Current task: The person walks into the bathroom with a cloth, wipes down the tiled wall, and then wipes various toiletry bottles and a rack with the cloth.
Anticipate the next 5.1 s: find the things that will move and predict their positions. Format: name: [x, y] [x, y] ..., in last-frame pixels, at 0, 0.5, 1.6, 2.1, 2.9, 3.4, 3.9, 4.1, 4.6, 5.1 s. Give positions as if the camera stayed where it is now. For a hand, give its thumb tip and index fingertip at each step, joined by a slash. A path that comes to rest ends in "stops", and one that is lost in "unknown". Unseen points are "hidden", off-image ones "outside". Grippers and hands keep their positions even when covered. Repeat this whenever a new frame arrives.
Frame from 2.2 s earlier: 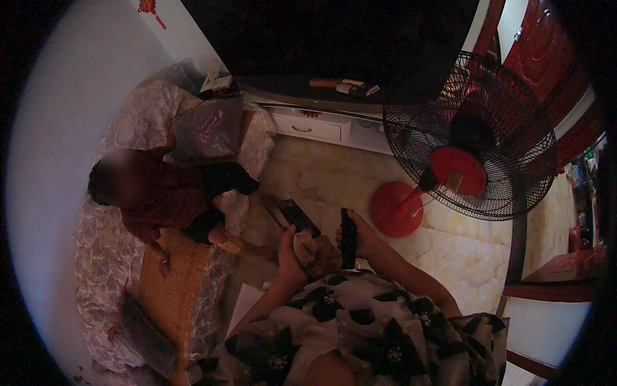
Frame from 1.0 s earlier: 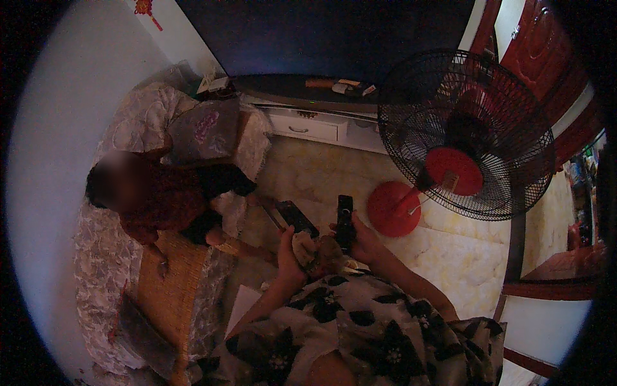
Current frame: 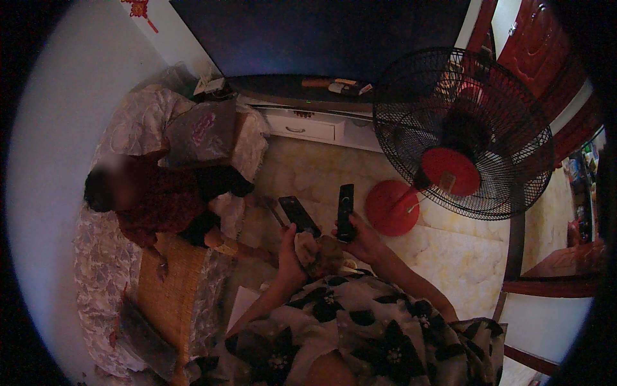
slim black remote control: [345, 213] [345, 212] [341, 213] [342, 209] [342, 219] [343, 223] [347, 225] [350, 226] [346, 229] [345, 231]
left hand: [291, 227]/[317, 235] [295, 227]/[315, 234] [293, 229]/[313, 231] [293, 227]/[311, 229] [293, 227]/[318, 230] [294, 229]/[320, 233] [295, 229]/[313, 231] [304, 229]/[320, 226] [299, 229]/[324, 231] [296, 229]/[321, 230]
right hand: [351, 216]/[342, 215] [356, 213]/[344, 215] [355, 212]/[338, 214] [352, 212]/[338, 211] [352, 213]/[336, 218] [349, 215]/[335, 223] [354, 213]/[341, 223] [356, 215]/[343, 225] [352, 219]/[339, 229] [350, 221]/[337, 230]

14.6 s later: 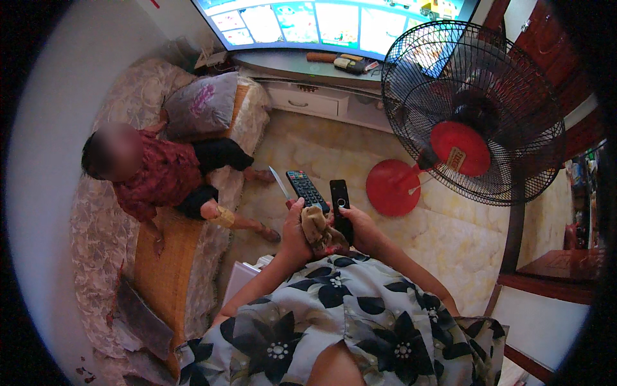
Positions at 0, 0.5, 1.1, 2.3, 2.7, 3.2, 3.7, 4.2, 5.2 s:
right hand: [342, 207]/[329, 208] [343, 208]/[330, 204] [343, 206]/[334, 210] [351, 199]/[330, 204] [357, 195]/[339, 204] [357, 195]/[335, 203] [358, 193]/[332, 201] [359, 194]/[340, 205] [357, 197]/[342, 205]

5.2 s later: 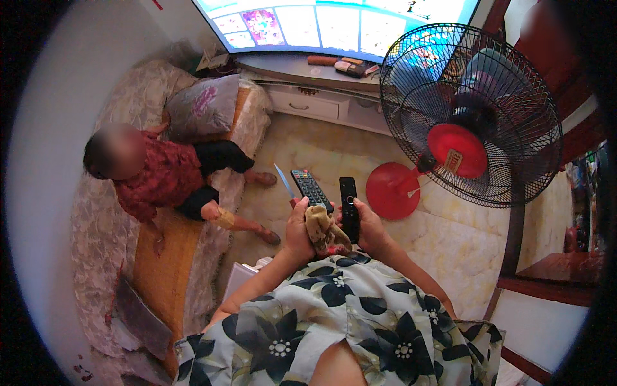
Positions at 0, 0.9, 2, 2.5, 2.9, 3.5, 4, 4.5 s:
slim black remote control: [349, 209] [346, 212] [357, 207] [346, 218] [344, 217] [343, 213] [330, 209] [340, 212]
bunch of wide remote, small knife and beige cloth: [315, 207] [317, 206] [316, 207] [315, 209] [315, 209] [314, 202] [293, 201] [303, 210]
left hand: [306, 200]/[329, 205] [305, 198]/[330, 203] [306, 199]/[328, 206] [303, 200]/[328, 205] [302, 202]/[328, 205] [303, 191]/[324, 199] [279, 192]/[304, 200] [288, 205]/[314, 204]
right hand: [356, 199]/[342, 206] [353, 199]/[333, 204] [360, 196]/[349, 207] [349, 209]/[337, 219] [346, 207]/[330, 209] [345, 203]/[333, 214] [331, 202]/[320, 212] [342, 201]/[332, 217]

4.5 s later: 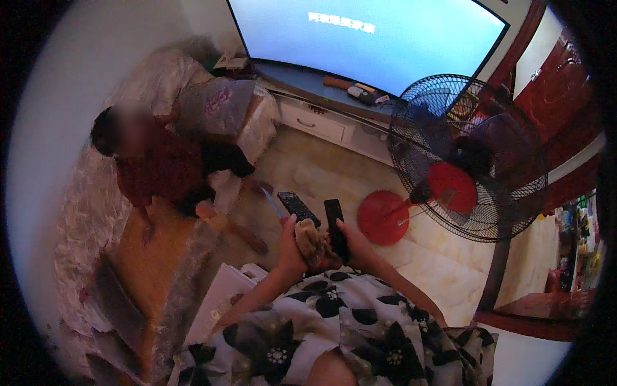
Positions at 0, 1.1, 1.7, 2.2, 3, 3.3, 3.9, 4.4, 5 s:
slim black remote control: [336, 230] [361, 241] [348, 238] [366, 249] [371, 258] stops
bunch of wide remote, small knife and beige cloth: [304, 223] [331, 237] [318, 232] [338, 252] [345, 268] stops
left hand: [290, 217]/[314, 219] [321, 230]/[343, 232] [306, 226]/[327, 228] [328, 248]/[347, 250] [333, 265]/[354, 264] [336, 265]/[356, 266] [332, 264]/[348, 271] [333, 263]/[353, 262] [337, 262]/[348, 262]
right hand: [340, 220]/[328, 233] [364, 231]/[353, 241] [352, 230]/[339, 241] [368, 242]/[359, 250] [372, 251]/[365, 260] [372, 256]/[366, 261] [375, 255]/[367, 263] [375, 258]/[368, 261] [375, 262]/[369, 256]

